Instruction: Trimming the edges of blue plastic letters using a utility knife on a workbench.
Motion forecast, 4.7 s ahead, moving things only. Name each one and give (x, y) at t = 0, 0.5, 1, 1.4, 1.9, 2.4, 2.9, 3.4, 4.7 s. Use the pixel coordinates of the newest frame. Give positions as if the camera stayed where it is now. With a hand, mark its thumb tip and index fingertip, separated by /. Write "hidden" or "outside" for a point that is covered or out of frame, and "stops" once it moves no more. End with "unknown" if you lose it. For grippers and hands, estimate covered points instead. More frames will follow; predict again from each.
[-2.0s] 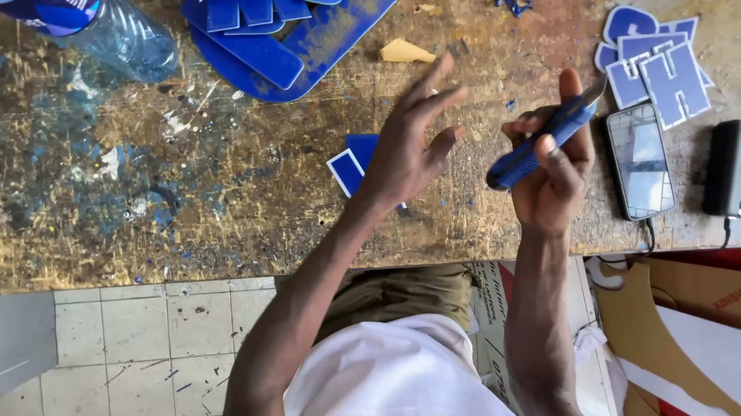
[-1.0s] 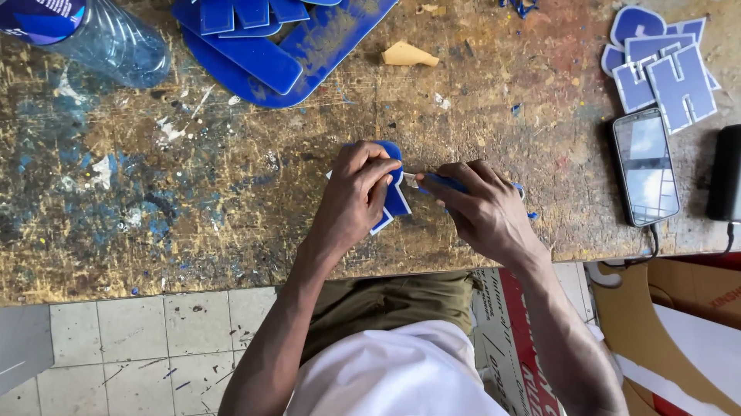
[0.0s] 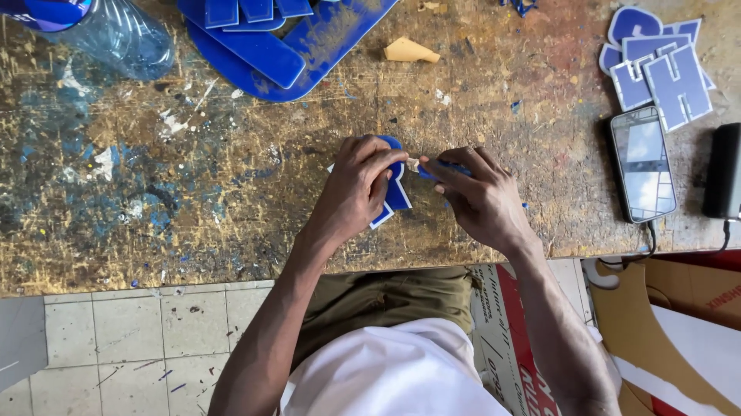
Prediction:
blue utility knife: (454, 173) (454, 177) (447, 187) (431, 193) (435, 188) (450, 156) (457, 150) (458, 188) (453, 193)
left hand: (385, 171)/(408, 161) (396, 172)/(405, 164) (395, 162)/(401, 162) (381, 147)/(388, 149) (335, 128)/(344, 127) (288, 126)/(300, 112) (394, 158)/(389, 149) (409, 193)/(398, 183) (396, 186)/(402, 176)
right hand: (438, 185)/(422, 167) (442, 193)/(424, 177) (445, 201)/(424, 179) (416, 212)/(398, 192) (417, 207)/(394, 186) (435, 175)/(407, 160) (446, 167)/(417, 151) (455, 203)/(424, 191) (439, 206)/(416, 189)

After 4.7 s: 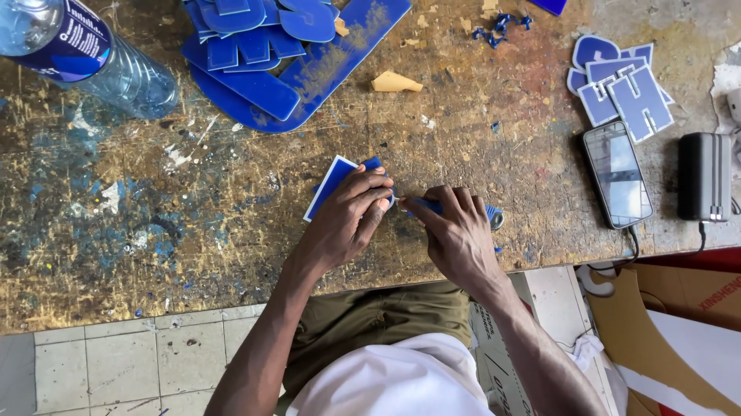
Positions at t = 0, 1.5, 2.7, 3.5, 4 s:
blue utility knife: (442, 209) (452, 182) (464, 184) stops
curled strip of blue film: hidden hidden (396, 136) (395, 199) (477, 179)
left hand: (387, 204)/(392, 195) (374, 198)/(387, 174) (369, 197)/(369, 184) (403, 198)/(389, 186) (473, 227)/(493, 207)
right hand: (428, 221)/(406, 206) (439, 193)/(413, 173) (418, 134)/(403, 141) (404, 198)/(400, 190) (496, 171)/(499, 166)

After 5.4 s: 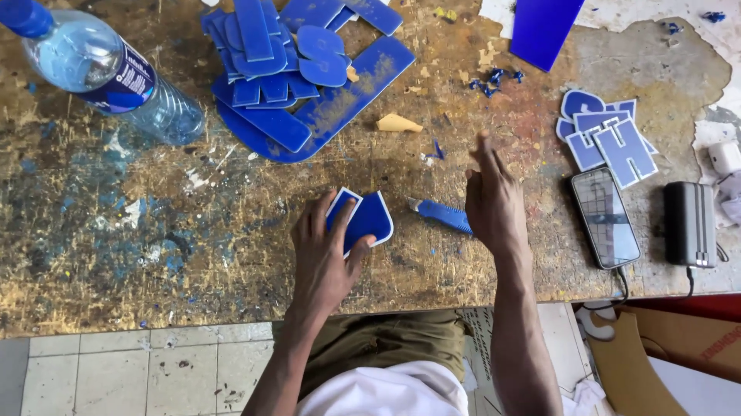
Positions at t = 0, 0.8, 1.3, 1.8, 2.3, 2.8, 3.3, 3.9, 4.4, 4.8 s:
blue utility knife: (452, 217) (406, 235) (440, 243) (442, 262) (438, 263) (436, 259) (435, 249) (468, 212) stops
blue plastic letter R: (370, 220) (342, 228) (372, 224) (369, 216) stops
blue plastic letter I with white border: (340, 211) (307, 185) (299, 178) stops
left hand: (372, 236)/(352, 204) (318, 203)/(332, 172) (371, 268)/(383, 241) (379, 252)/(386, 244) (380, 254)/(389, 247) (381, 255)/(390, 248) (379, 251)/(396, 235) (382, 242)/(385, 213) (381, 241)/(385, 222) (385, 243)/(386, 235)
right hand: (476, 173)/(477, 134) (393, 241)/(397, 216) (429, 252)/(403, 234) (421, 273)/(402, 260) (420, 271)/(401, 257) (418, 266)/(400, 254) (425, 260)/(401, 239) (394, 235)/(391, 232) (399, 230)/(396, 229) (434, 218)/(430, 206)

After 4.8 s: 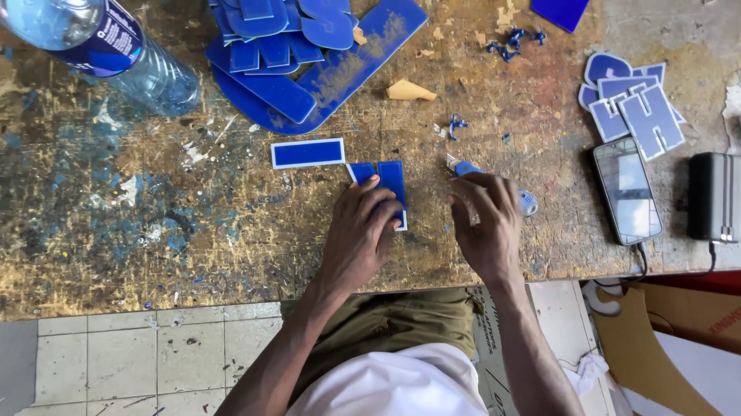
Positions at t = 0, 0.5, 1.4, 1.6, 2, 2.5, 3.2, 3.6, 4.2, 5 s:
blue utility knife: (489, 185) (466, 192) (475, 208) (482, 210) (452, 217) (442, 204) (439, 203) (436, 204) (440, 202) (434, 205)
blue plastic letter I with white border: (308, 154) (308, 154) (388, 180) (387, 183) (385, 186) (385, 196) stops
left hand: (400, 221)/(401, 213) (380, 206)/(385, 196) (387, 200)/(381, 170) (380, 205)/(400, 173) (376, 216)/(397, 173) (387, 238)/(390, 181) (386, 234)/(395, 178) stops
right hand: (453, 195)/(450, 182) (458, 198)/(472, 166) (482, 207)/(487, 176) (471, 216)/(491, 169) (420, 211)/(431, 181) (418, 191)/(425, 172) (414, 191)/(420, 170) stops

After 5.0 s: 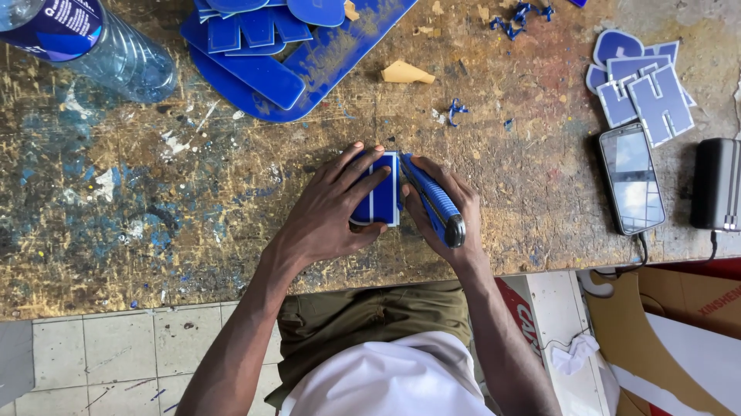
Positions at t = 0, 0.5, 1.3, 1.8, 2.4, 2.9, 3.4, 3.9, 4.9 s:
blue utility knife: (433, 199) (427, 200) (423, 200) (421, 202) (415, 200) (417, 227) (420, 257) (481, 202) (504, 182)
blue plastic letter I with white border: (384, 188) (384, 187) (384, 188) (383, 187) (384, 187) (383, 187) (383, 187) (371, 179) (367, 173)
left hand: (385, 225)/(392, 168) (385, 225)/(391, 169) (387, 226)/(391, 169) (386, 226)/(391, 169) (383, 227)/(390, 171) (383, 228)/(390, 170) (384, 227)/(389, 171) (370, 219)/(386, 175) (385, 218)/(384, 185)
right hand: (408, 186)/(412, 160) (405, 186)/(409, 160) (403, 187)/(407, 160) (402, 191)/(406, 163) (400, 191)/(405, 164) (403, 217)/(405, 188) (404, 247)/(406, 219) (503, 177)/(501, 168) (412, 162)/(408, 164)

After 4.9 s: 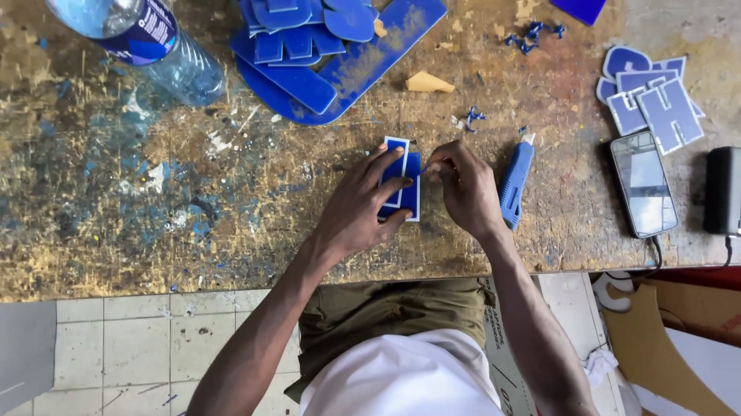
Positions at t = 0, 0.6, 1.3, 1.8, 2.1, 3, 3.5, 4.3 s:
blue utility knife: (516, 181) (516, 181) (516, 181) (516, 181) (516, 181) (486, 204) (450, 213) (484, 213)
blue plastic letter R: (402, 188) (411, 201) (402, 204) (401, 205) (397, 179) (379, 197) (380, 191) (380, 188)
blue plastic letter I with white border: (394, 172) (404, 187) (391, 177) (388, 176) (376, 171) (360, 186) (362, 185) (371, 197)
thin strip of blue film: hidden (421, 156) (464, 185) (411, 221) stops
left hand: (410, 214)/(409, 183) (402, 225)/(416, 200) (388, 192)/(395, 182) (382, 197)/(401, 182) (382, 192)/(387, 170) (357, 209)/(369, 177) (377, 211)/(365, 184) (386, 227)/(373, 193)
right hand: (436, 162)/(432, 163) (429, 148)/(425, 144) (468, 170)/(461, 165) (466, 195)/(460, 196) (383, 233)/(378, 224) (504, 213)/(504, 192) (481, 219)/(447, 180) (492, 230)/(477, 187)

